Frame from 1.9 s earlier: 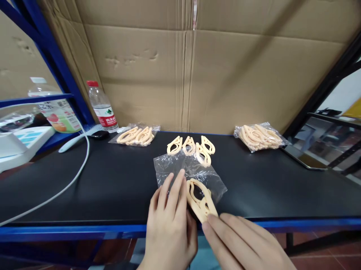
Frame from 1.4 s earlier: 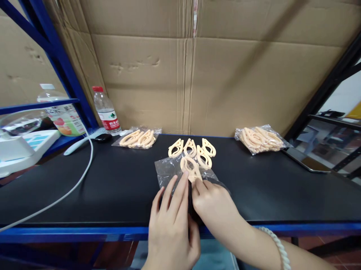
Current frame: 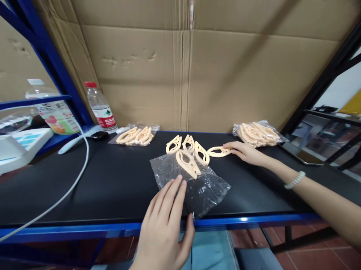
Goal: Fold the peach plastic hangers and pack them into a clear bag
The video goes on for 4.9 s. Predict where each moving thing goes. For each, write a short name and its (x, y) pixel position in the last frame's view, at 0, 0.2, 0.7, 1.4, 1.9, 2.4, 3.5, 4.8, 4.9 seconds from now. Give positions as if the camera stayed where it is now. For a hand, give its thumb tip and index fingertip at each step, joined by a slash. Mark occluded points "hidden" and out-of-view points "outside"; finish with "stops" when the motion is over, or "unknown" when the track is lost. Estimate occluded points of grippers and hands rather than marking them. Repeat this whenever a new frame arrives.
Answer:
clear plastic bag: (191, 182) (190, 180) (191, 179) (191, 180) (190, 178) (181, 174) (192, 183) stops
peach folding hanger: (219, 151) (224, 161) (227, 171) (246, 192) (177, 182) (165, 172) stops
peach folding hanger: (201, 154) (201, 154) (201, 154) (201, 154) (201, 154) (201, 154) (213, 157) (223, 181) (224, 186)
right hand: (231, 150)/(223, 147) (241, 171)/(229, 165) (248, 190)/(234, 179) (290, 264)/(270, 235) (201, 221)/(187, 208) (187, 204)/(183, 199) (219, 150)/(215, 151) (246, 225)/(233, 204) (250, 227)/(235, 210)

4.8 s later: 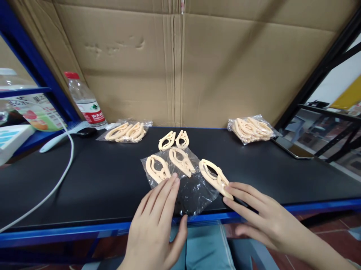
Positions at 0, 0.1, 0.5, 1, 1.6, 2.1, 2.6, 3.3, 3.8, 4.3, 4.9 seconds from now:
clear plastic bag: (182, 179) (180, 180) (179, 181) (180, 178) (173, 174) (181, 181) (182, 181) (182, 180) (179, 179) (181, 177) (169, 172)
peach folding hanger: (215, 178) (216, 182) (224, 191) (196, 201) (180, 158) (182, 162) stops
peach folding hanger: (182, 140) (182, 140) (182, 140) (182, 140) (182, 140) (181, 140) (196, 147) (223, 181) (228, 196) (194, 184) (154, 170)
left hand: (180, 213)/(181, 182) (180, 213)/(181, 182) (180, 213)/(181, 182) (178, 215)/(179, 183) (178, 213)/(178, 182) (176, 213)/(178, 182) (176, 214)/(178, 183) (181, 214)/(182, 182) (180, 213)/(181, 182) (177, 216)/(179, 183) (171, 218)/(171, 182)
right hand: (237, 221)/(224, 200) (241, 222)/(226, 206) (275, 258)/(250, 217) (226, 248)/(204, 228) (189, 179)/(185, 176) (192, 133)/(177, 130) (207, 148)/(199, 143) (252, 201)/(234, 194) (271, 240)/(244, 222) unknown

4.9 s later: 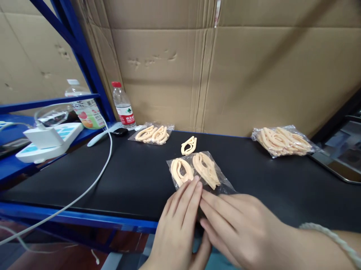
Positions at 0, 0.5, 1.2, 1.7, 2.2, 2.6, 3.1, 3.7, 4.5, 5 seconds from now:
clear plastic bag: (200, 177) (212, 188) (212, 187) (209, 185) (211, 185) (203, 178) (211, 190) (208, 188) (202, 184) (200, 183)
peach folding hanger: (206, 170) (206, 170) (206, 170) (206, 170) (206, 170) (206, 170) (206, 170) (213, 171) (211, 175) (210, 174)
peach folding hanger: (182, 173) (185, 174) (185, 174) (185, 174) (185, 174) (185, 174) (185, 174) (188, 180) (184, 182) (184, 181)
peach folding hanger: (189, 146) (189, 146) (234, 170) (257, 206) (224, 184) (199, 168) (203, 172) (204, 174) (201, 179) (200, 177)
left hand: (201, 224)/(204, 187) (201, 225)/(208, 189) (206, 224)/(211, 190) (208, 223)/(212, 189) (206, 223)/(209, 187) (205, 225)/(209, 189) (179, 241)/(200, 221) (181, 223)/(188, 232) (175, 201)/(185, 196) (173, 207)/(187, 189)
right hand: (207, 216)/(200, 209) (199, 142)/(189, 140) (257, 186)/(242, 179) outside/(284, 241) unknown

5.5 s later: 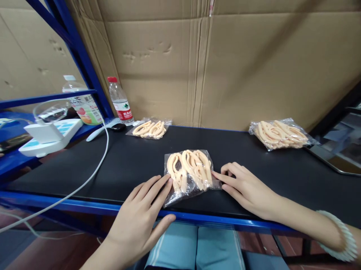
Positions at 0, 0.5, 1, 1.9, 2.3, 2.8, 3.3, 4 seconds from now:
clear plastic bag: (191, 175) (191, 176) (190, 171) (192, 176) (188, 181) (179, 188) (169, 194) (255, 133)
peach folding hanger: (177, 172) (176, 172) (176, 162) (177, 173) (174, 177) (166, 187) (156, 193) (238, 135)
peach folding hanger: (193, 169) (192, 170) (194, 163) (196, 170) (192, 175) (186, 182) (177, 189) (264, 136)
left hand: (171, 211)/(175, 182) (165, 214)/(170, 177) (190, 222)/(194, 177) (168, 217)/(175, 187) (159, 216)/(168, 201) (145, 220)/(158, 217) (133, 218)/(146, 220) (227, 105)/(234, 107)
right hand: (225, 183)/(210, 173) (228, 176)/(212, 165) (213, 192)/(195, 171) (232, 193)/(220, 172) (230, 213)/(218, 188) (213, 219)/(205, 192) (207, 213)/(198, 208) (298, 102)/(296, 118)

